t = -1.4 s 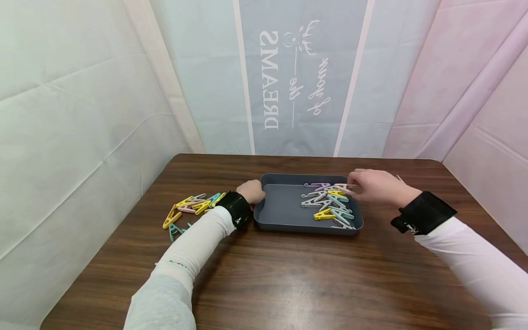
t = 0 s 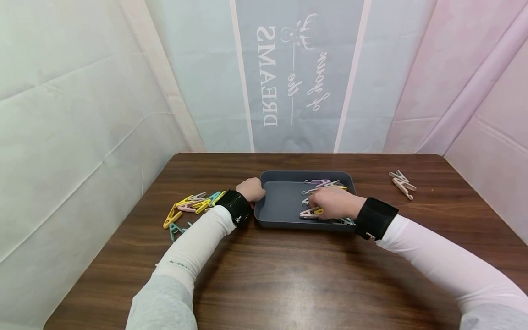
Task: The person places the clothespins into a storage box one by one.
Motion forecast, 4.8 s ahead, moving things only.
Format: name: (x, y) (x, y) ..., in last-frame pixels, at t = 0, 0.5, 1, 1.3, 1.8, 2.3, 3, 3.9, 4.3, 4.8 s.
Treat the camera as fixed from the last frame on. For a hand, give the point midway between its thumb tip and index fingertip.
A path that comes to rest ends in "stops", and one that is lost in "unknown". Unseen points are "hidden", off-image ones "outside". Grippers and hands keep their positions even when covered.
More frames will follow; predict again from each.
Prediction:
pale pink clothespin: (403, 188) (403, 188) (403, 188) (403, 188) (403, 188) (403, 187) (366, 174) (319, 217) stops
right hand: (321, 216) (330, 200) (383, 166) (410, 170) (421, 193) (418, 193) (381, 181) (333, 220) stops

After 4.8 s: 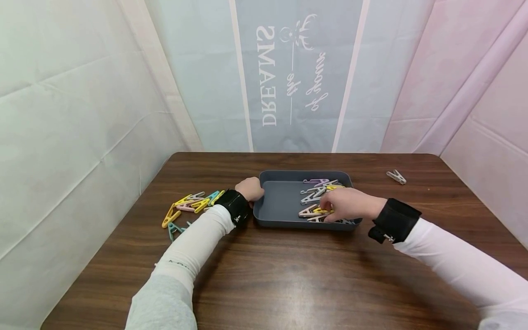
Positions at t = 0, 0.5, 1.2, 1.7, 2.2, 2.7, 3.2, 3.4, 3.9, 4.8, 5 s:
light gray clothespin: (397, 176) (397, 176) (397, 176) (389, 175) (388, 175) (381, 169) (352, 158) (337, 159) (301, 173) (306, 184) (306, 185)
right hand: (328, 218) (356, 177) (404, 171) (398, 174) (393, 178) (385, 173) (354, 161) (339, 162) (306, 180) (311, 189) (312, 187)

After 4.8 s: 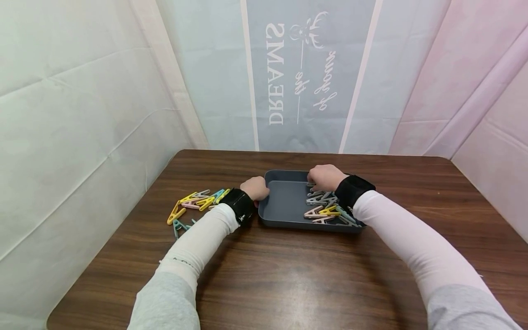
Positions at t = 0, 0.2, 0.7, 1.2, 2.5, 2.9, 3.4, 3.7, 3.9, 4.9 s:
yellow clothespin: (224, 194) (224, 194) (224, 194) (224, 194) (224, 194) (226, 196) (235, 181) (245, 172) (256, 170) (280, 187)
left hand: (268, 194) (268, 193) (267, 194) (268, 194) (232, 188) (231, 197) (237, 188) (251, 176) (262, 174) (285, 185)
right hand: (318, 189) (318, 188) (350, 180) (366, 200) (363, 194) stops

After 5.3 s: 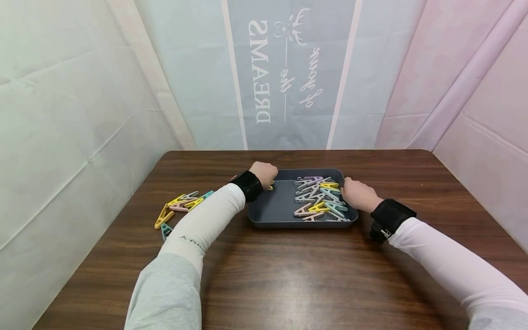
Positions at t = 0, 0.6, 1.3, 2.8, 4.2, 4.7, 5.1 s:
turquoise clothespin: (220, 217) (220, 217) (221, 216) (261, 190) (265, 191) stops
left hand: (272, 181) (254, 183) (222, 219) (255, 194) (261, 189) (236, 181) (213, 199)

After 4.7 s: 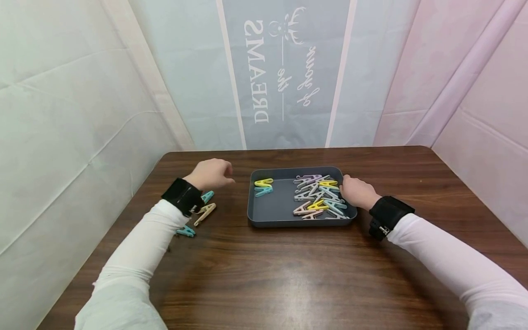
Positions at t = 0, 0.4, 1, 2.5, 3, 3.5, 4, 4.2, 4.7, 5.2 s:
cream clothespin: (205, 213) (205, 213) (206, 212) (214, 199) (250, 184) (276, 195) (271, 200) (267, 199) stops
left hand: (235, 181) (212, 200) (204, 216) (213, 202) (248, 191) (274, 199) (269, 205) (267, 202) (265, 196) (220, 182)

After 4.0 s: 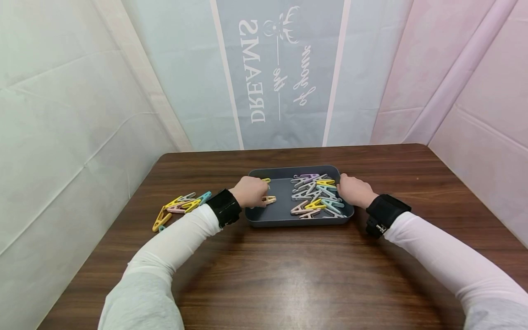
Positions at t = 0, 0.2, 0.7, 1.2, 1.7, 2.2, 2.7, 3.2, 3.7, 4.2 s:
turquoise clothespin: (204, 197) (204, 197) (204, 197) (204, 197) (204, 197) (205, 196) (206, 198) (220, 186) (251, 185) (268, 203)
left hand: (266, 205) (264, 202) (262, 196) (217, 182) (205, 198) (203, 203) (204, 203) (219, 191) (251, 191) (266, 209)

